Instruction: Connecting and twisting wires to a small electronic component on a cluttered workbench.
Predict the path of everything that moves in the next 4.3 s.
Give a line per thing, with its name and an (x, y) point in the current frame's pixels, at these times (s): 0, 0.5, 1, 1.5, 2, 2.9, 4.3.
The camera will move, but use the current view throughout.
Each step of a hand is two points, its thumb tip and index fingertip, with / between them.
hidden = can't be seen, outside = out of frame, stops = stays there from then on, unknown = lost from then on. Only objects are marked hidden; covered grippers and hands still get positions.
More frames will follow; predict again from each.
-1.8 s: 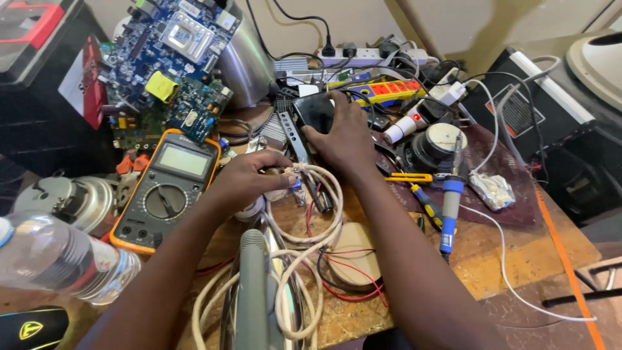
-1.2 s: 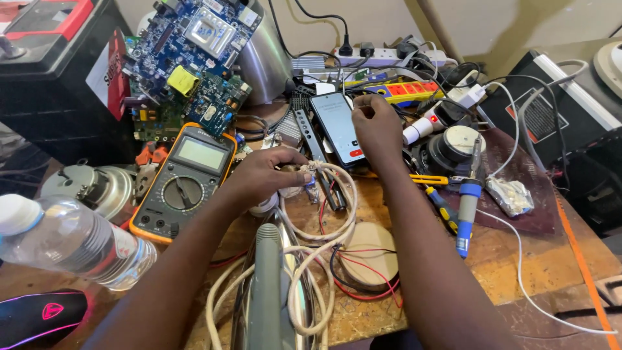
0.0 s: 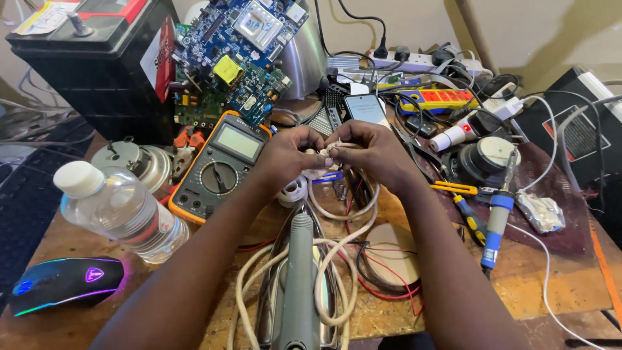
cream electrical plug with cord: (315, 161) (317, 163) (315, 164) (319, 153) (307, 150) (312, 127) (300, 127)
left hand: (333, 163)/(327, 150) (332, 167)/(329, 153) (330, 169)/(326, 154) (330, 171)/(333, 146) (315, 165)/(323, 142) (324, 148)/(317, 114) (317, 149)/(310, 116)
right hand: (328, 155)/(326, 143) (338, 148)/(333, 141) (330, 152)/(326, 143) (341, 139)/(340, 129) (326, 156)/(327, 137) (326, 142)/(335, 136) (335, 129)/(334, 126)

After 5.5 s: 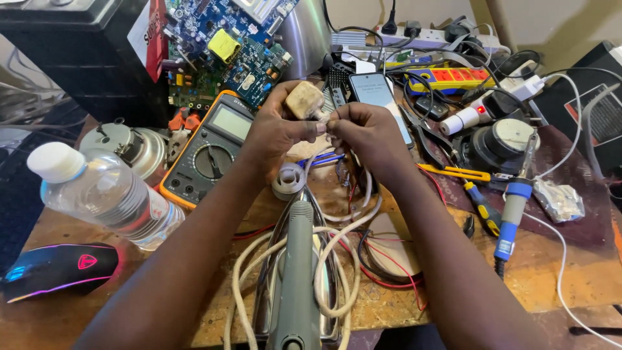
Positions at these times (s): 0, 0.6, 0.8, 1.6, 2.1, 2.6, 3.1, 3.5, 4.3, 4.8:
cream electrical plug with cord: (304, 100) (304, 93) (305, 94) (301, 96) (300, 97) (300, 102) (299, 105) (296, 114) (292, 109) (292, 110)
left hand: (325, 129)/(310, 88) (319, 123)/(308, 82) (317, 122)/(309, 84) (323, 114)/(308, 85) (314, 103)/(308, 91) (313, 103)/(303, 93) (316, 123)/(304, 89) (316, 133)/(312, 100) (314, 122)/(305, 110) (315, 123)/(308, 114)
right hand: (336, 129)/(328, 128) (333, 125)/(326, 121) (332, 126)/(327, 119) (333, 125)/(340, 108) (336, 116)/(333, 109) (328, 123)/(333, 119) (334, 118)/(332, 97) (332, 122)/(327, 105) (322, 132)/(323, 108) (317, 128)/(326, 129)

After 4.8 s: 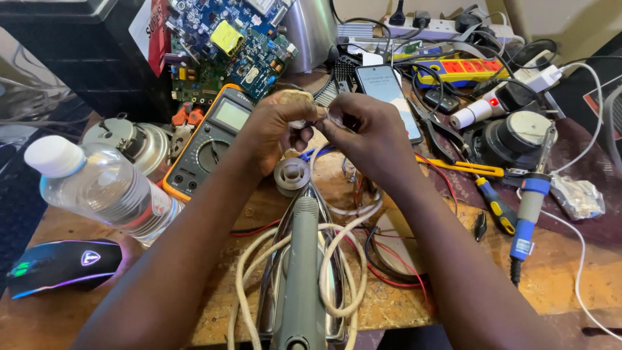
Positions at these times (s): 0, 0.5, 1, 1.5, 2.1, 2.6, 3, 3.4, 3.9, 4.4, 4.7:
cream electrical plug with cord: (295, 102) (308, 92) (305, 108) (305, 114) (308, 117) (312, 116) (310, 116) (310, 121) (314, 123) stops
left hand: (320, 115)/(313, 107) (323, 96)/(316, 87) (321, 127)/(325, 103) (315, 127)/(327, 115) (314, 128)/(326, 119) (320, 130)/(334, 114) (327, 130)/(332, 114) (326, 136)/(340, 109) (334, 136)/(343, 115) (330, 126)/(329, 110) (328, 121)/(328, 109)
right hand: (322, 120)/(331, 122) (337, 113)/(342, 119) (344, 94)/(335, 116) (332, 126)/(333, 119) (348, 96)/(341, 96) (336, 122)/(340, 116) (333, 121)/(339, 113) (336, 127)/(338, 107) (339, 125)/(336, 103) (342, 123)/(339, 110) (343, 120)/(341, 112)

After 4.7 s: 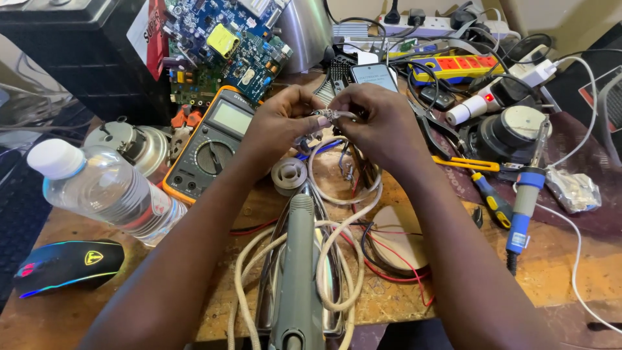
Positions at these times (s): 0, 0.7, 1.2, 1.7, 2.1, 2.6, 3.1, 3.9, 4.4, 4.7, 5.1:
left hand: (323, 119)/(323, 108) (325, 124)/(327, 110) (322, 126)/(329, 116) (321, 128)/(329, 122) (315, 123)/(323, 116) (324, 135)/(330, 125) (316, 124)/(323, 117) (330, 134)/(333, 118) (324, 121)/(334, 106) (324, 119)/(327, 103) (323, 122)/(322, 104)
right hand: (338, 118)/(335, 110) (336, 117)/(333, 112) (329, 120)/(333, 110) (337, 123)/(332, 113) (330, 123)/(329, 113) (338, 129)/(339, 125) (330, 129)/(332, 113) (336, 115)/(340, 108) (347, 100)/(350, 91) (331, 119)/(332, 108) (329, 122)/(331, 117)

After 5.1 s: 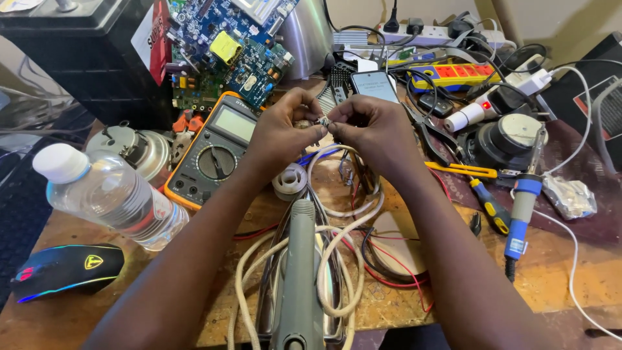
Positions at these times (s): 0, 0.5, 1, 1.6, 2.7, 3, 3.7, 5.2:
cream electrical plug with cord: (305, 123) (311, 132) (308, 128) (310, 131) (303, 142) (299, 144) (298, 147) (289, 147)
left hand: (323, 129)/(323, 111) (327, 133)/(336, 126) (319, 127)/(326, 120) (328, 131)/(337, 123) (315, 131)/(324, 129) (313, 130)/(321, 126) (317, 134)/(316, 130) (302, 117)/(311, 131)
right hand: (329, 129)/(331, 124) (335, 137)/(338, 126) (332, 129)/(338, 120) (329, 135)/(333, 128) (328, 140)/(328, 134) (318, 139)/(316, 116) (318, 143)/(322, 132) (308, 156)/(317, 150)

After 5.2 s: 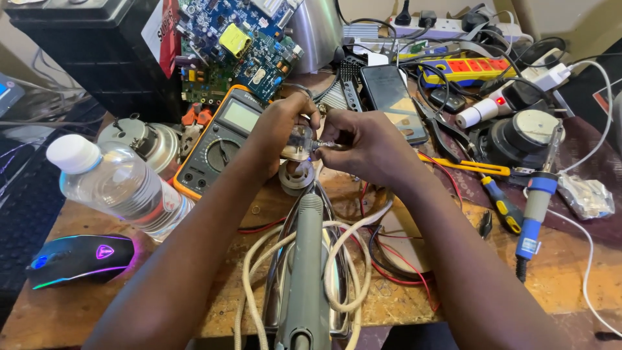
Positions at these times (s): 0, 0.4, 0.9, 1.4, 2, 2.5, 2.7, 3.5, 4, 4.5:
cream electrical plug with cord: (297, 143) (305, 132) (315, 115) (309, 123) (311, 118) (312, 118) (314, 117) (312, 126) (319, 125) (322, 131)
left hand: (312, 112)/(321, 126) (315, 106)/(321, 117) (316, 103)/(318, 96) (330, 122)/(329, 113) (325, 132)/(330, 111) (328, 141)/(332, 116) (326, 137)/(334, 114) (322, 116)/(320, 128) (318, 123)/(328, 130) (324, 130)/(336, 140)
right hand: (316, 152)/(326, 146) (326, 138)/(336, 132) (338, 126)/(347, 115) (335, 133)/(333, 122) (338, 130)/(340, 121) (346, 123)/(344, 115) (345, 120)/(344, 113) (336, 132)/(341, 121) (334, 133)/(341, 130) (340, 132)/(341, 130)

